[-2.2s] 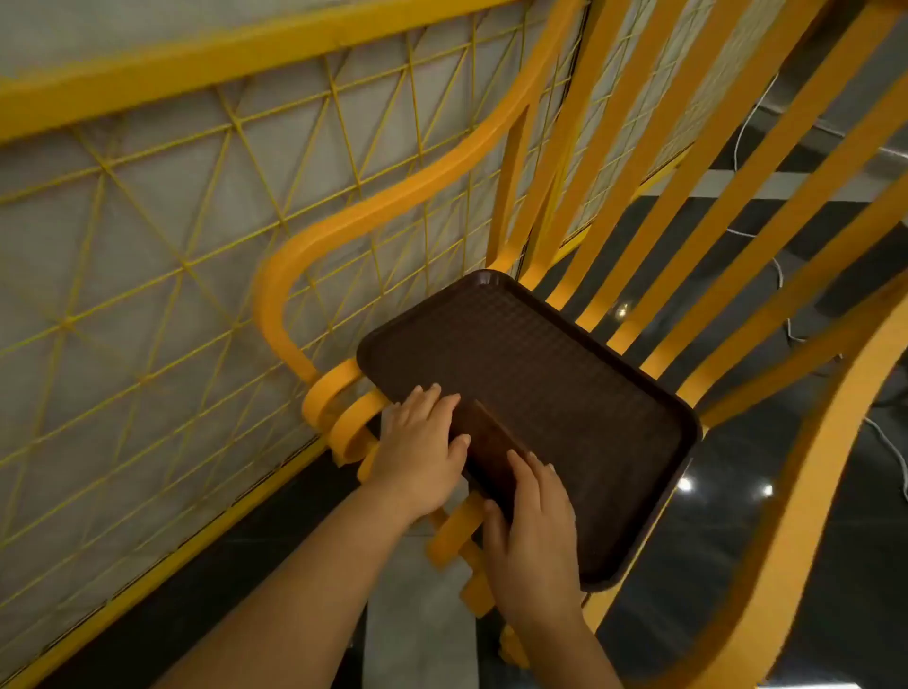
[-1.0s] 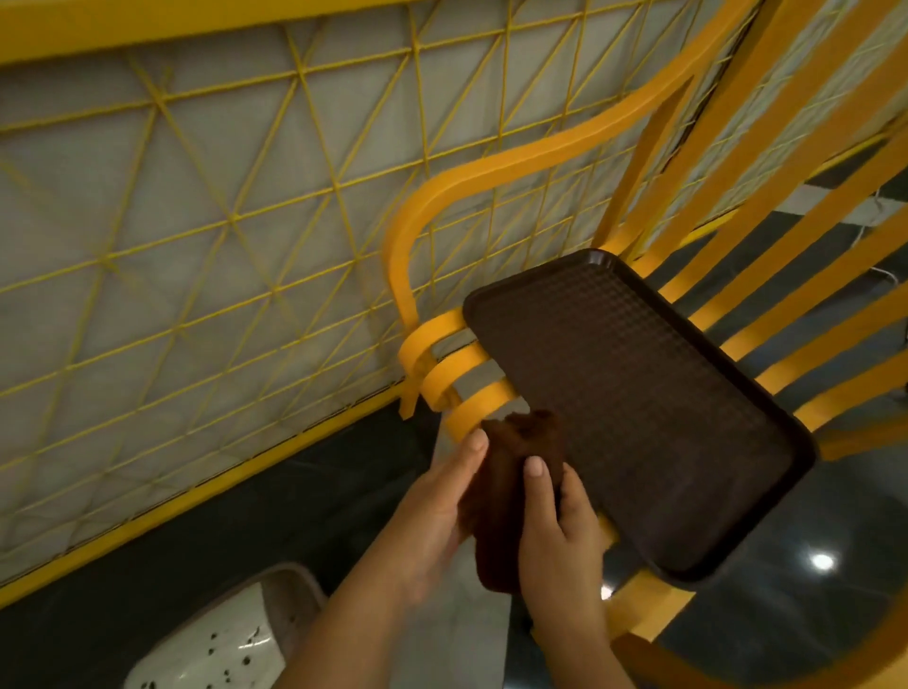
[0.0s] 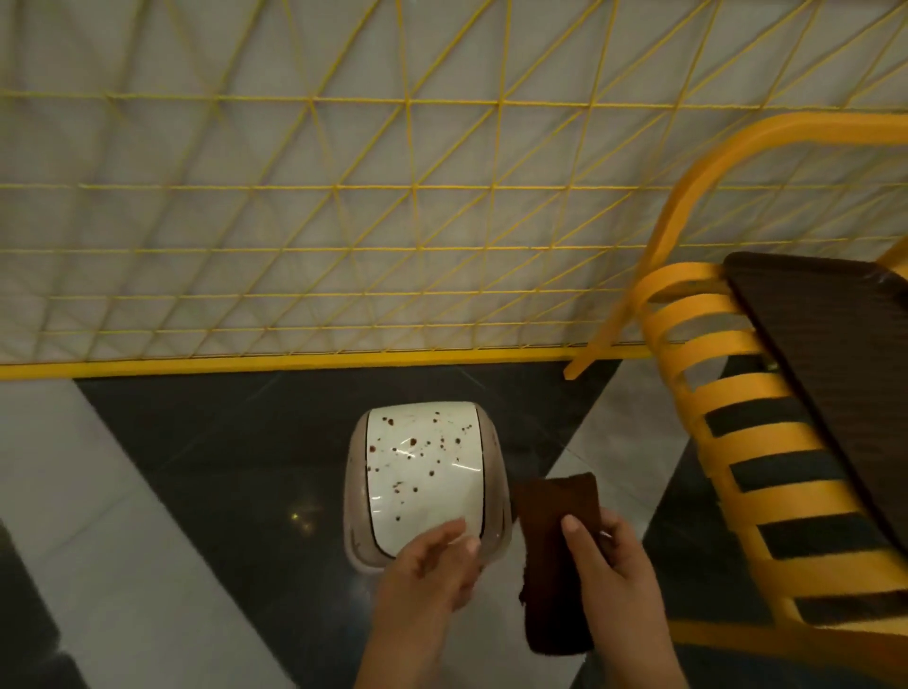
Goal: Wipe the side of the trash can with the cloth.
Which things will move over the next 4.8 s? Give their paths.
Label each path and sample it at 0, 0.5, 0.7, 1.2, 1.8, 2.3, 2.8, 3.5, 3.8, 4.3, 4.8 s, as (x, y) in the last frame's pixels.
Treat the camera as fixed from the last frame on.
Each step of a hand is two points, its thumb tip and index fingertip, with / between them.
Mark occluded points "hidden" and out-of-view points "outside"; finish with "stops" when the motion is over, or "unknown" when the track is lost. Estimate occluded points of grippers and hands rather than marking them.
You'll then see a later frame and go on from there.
dark brown cloth: (555, 561) (542, 617) (535, 619) (499, 594) (484, 608) (429, 613) (411, 598) (443, 590) (398, 603) (405, 608) (487, 619)
left hand: (470, 541)/(466, 527) (405, 613)/(399, 602) (404, 596)/(393, 590) (393, 570)/(395, 562) (394, 576)/(395, 566) (398, 582)/(404, 578) (391, 581)/(400, 579) (384, 580)/(387, 575) (383, 582)/(387, 581) (383, 582)/(391, 574) (404, 572)/(400, 559)
right hand: (563, 515)/(570, 510) (546, 559)/(564, 529) (536, 564)/(554, 526) (503, 543)/(514, 519) (492, 553)/(498, 551) (439, 579)/(441, 551) (415, 587)/(415, 554) (448, 617)/(441, 572) (395, 615)/(395, 574) (410, 608)/(406, 567) (495, 582)/(507, 552)

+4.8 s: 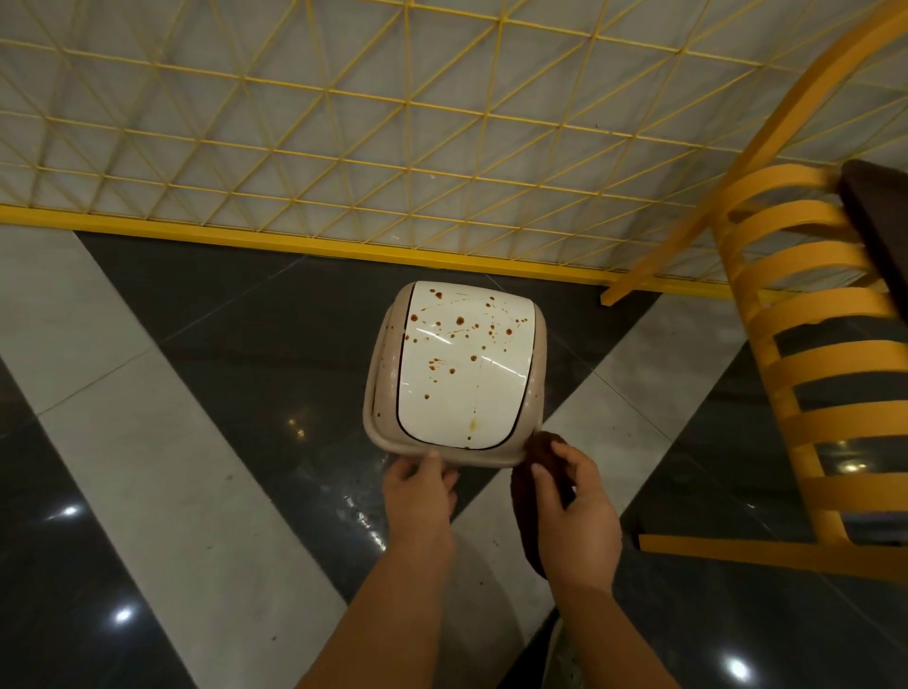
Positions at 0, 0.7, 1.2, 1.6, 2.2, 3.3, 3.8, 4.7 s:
dark brown cloth: (528, 500) (507, 497) (528, 514) (458, 517) (478, 442) (490, 412) (475, 524) (488, 486)
beige trash can with stained white swing lid: (457, 374) (449, 372) (430, 367) stops
left hand: (443, 448)/(437, 438) (451, 456)/(439, 445) (409, 438)/(396, 433) (431, 457)/(418, 447) (428, 459)/(420, 450) (430, 459)/(424, 448) (430, 459)/(413, 448) (428, 460)/(420, 445)
right hand: (540, 466)/(554, 442) (517, 466)/(515, 450) (542, 479)/(545, 460) (474, 483)/(478, 462) (490, 414)/(499, 391) (505, 387)/(515, 368) (491, 483)/(498, 468) (498, 433)/(508, 436)

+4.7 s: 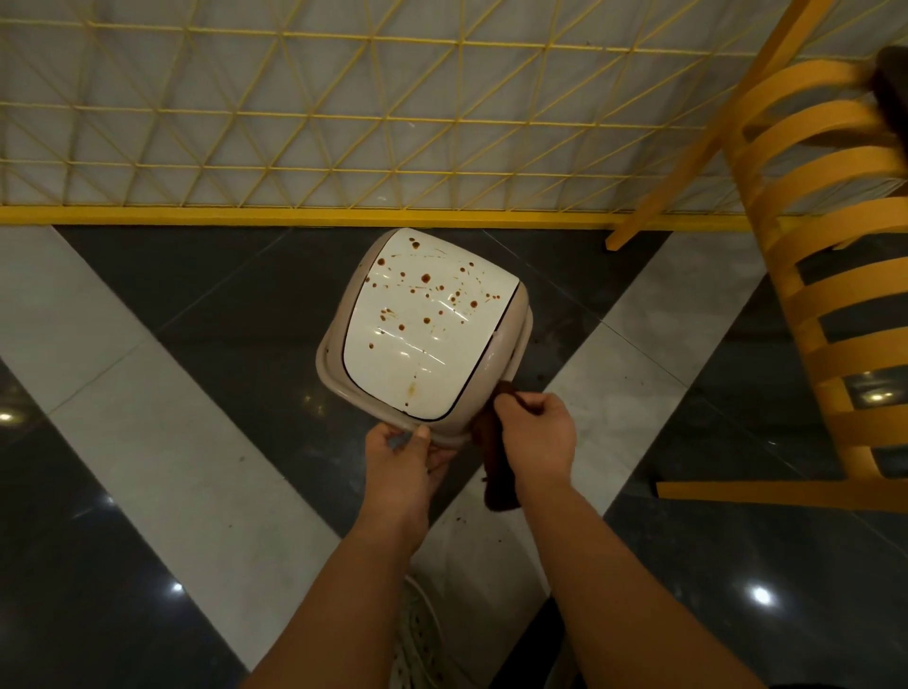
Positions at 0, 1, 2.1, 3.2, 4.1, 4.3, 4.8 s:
dark brown cloth: (494, 449) (445, 485) (424, 484) (434, 475) (412, 453) (466, 383) (486, 419)
beige trash can with stained white swing lid: (426, 335) (410, 341) (391, 345) (398, 341) stops
left hand: (429, 428)/(419, 413) (389, 439)/(388, 434) (390, 446)/(345, 433) (394, 440)/(352, 420) (410, 431)/(359, 417) (405, 438)/(351, 419) (407, 440)/(353, 418)
right hand: (500, 395)/(511, 396) (458, 424)/(472, 425) (440, 424)/(431, 435) (446, 415)/(446, 423) (427, 416)/(432, 403) (482, 360)/(488, 338) (513, 367)/(515, 352)

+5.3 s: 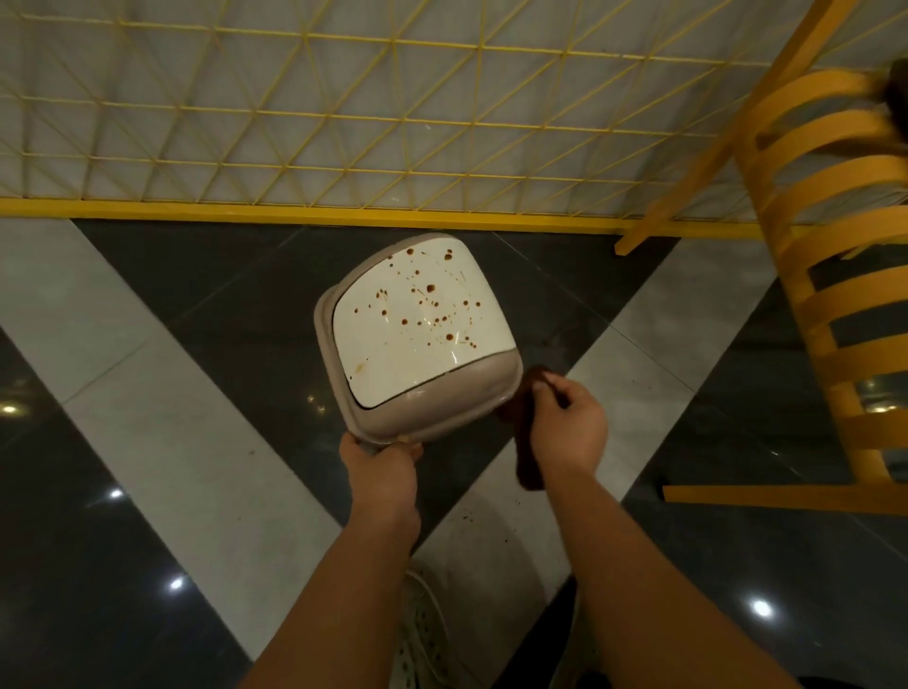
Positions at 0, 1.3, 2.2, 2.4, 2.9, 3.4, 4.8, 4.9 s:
dark brown cloth: (524, 429) (464, 474) (481, 454) (478, 487) (441, 481) (437, 508) (455, 462) (417, 512)
beige trash can with stained white swing lid: (418, 337) (399, 351) (400, 349) (395, 346) (380, 348) (394, 362) stops
left hand: (415, 434)/(363, 412) (433, 440)/(395, 423) (440, 434)/(402, 417) (426, 440)/(389, 420) (424, 449)/(378, 426) (417, 456)/(353, 430) (407, 443)/(352, 414) (391, 441)/(362, 415)
right hand: (540, 382)/(541, 368) (482, 428)/(485, 414) (493, 414)/(490, 400) (486, 444)/(483, 431) (451, 434)/(448, 422) (453, 461)/(453, 446) (471, 411)/(485, 403) (434, 453)/(446, 446)

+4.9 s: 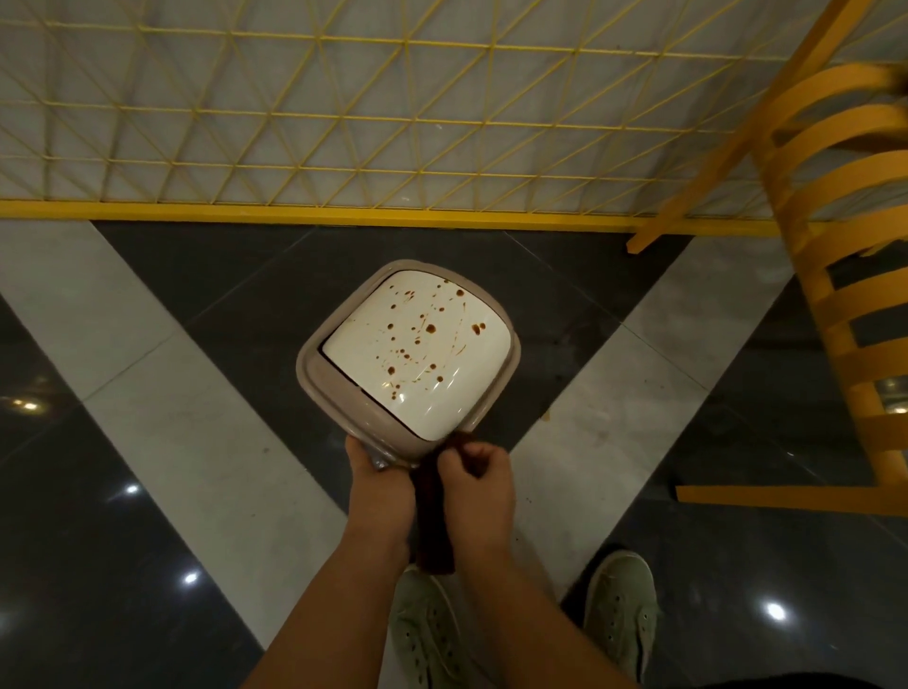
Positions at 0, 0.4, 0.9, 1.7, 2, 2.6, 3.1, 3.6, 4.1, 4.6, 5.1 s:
dark brown cloth: (431, 509) (495, 429) (471, 448) (473, 455) (445, 497) (435, 481) (454, 484) (444, 460) (457, 421) (461, 487) (477, 460)
beige trash can with stained white swing lid: (409, 362) (408, 361) (394, 362) (398, 363) (395, 370) (395, 367) (381, 367) (397, 366) stops
left hand: (404, 439)/(376, 412) (423, 446)/(368, 410) (367, 459)/(333, 444) (382, 447)/(357, 436) (414, 448)/(372, 438) (417, 448)/(389, 433) (394, 446)/(354, 440) (412, 453)/(374, 437) (413, 450)/(373, 430) (418, 450)/(382, 432) (416, 449)/(381, 431)
right hand: (448, 450)/(459, 444) (504, 376)/(503, 377) (504, 411)/(495, 401) (496, 405)/(487, 415) (471, 446)/(473, 435) (468, 438)/(475, 430) (464, 430)/(458, 432) (458, 412)/(465, 391) (476, 386)/(481, 361) (475, 441)/(472, 423) (484, 406)/(499, 401)

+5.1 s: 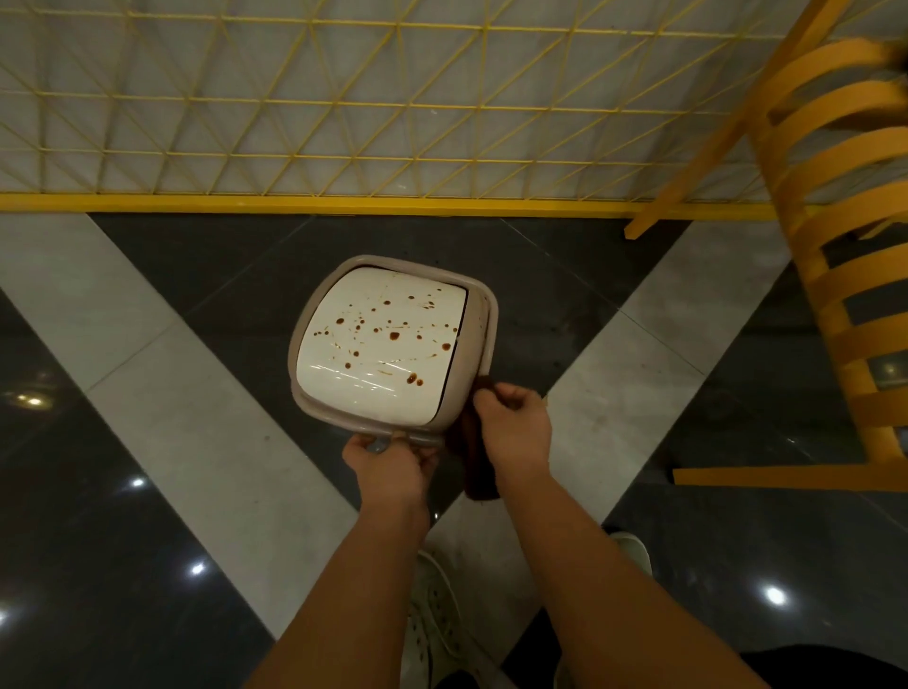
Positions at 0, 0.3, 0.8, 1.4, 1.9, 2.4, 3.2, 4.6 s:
dark brown cloth: (474, 443) (476, 450) (491, 401) (435, 495) (489, 403) (413, 507) (481, 410) (485, 416)
left hand: (413, 433)/(378, 416) (414, 436)/(387, 415) (411, 431)/(371, 415) (414, 445)/(406, 434) (419, 441)/(394, 427) (415, 446)/(416, 440) (423, 441)/(410, 435) (416, 452)/(393, 446)
right hand: (480, 390)/(495, 386) (477, 396)/(490, 394) (492, 345)/(487, 351) (446, 443)/(453, 431) (493, 347)/(489, 352) (422, 460)/(434, 444) (488, 356)/(485, 360) (500, 365)/(501, 369)

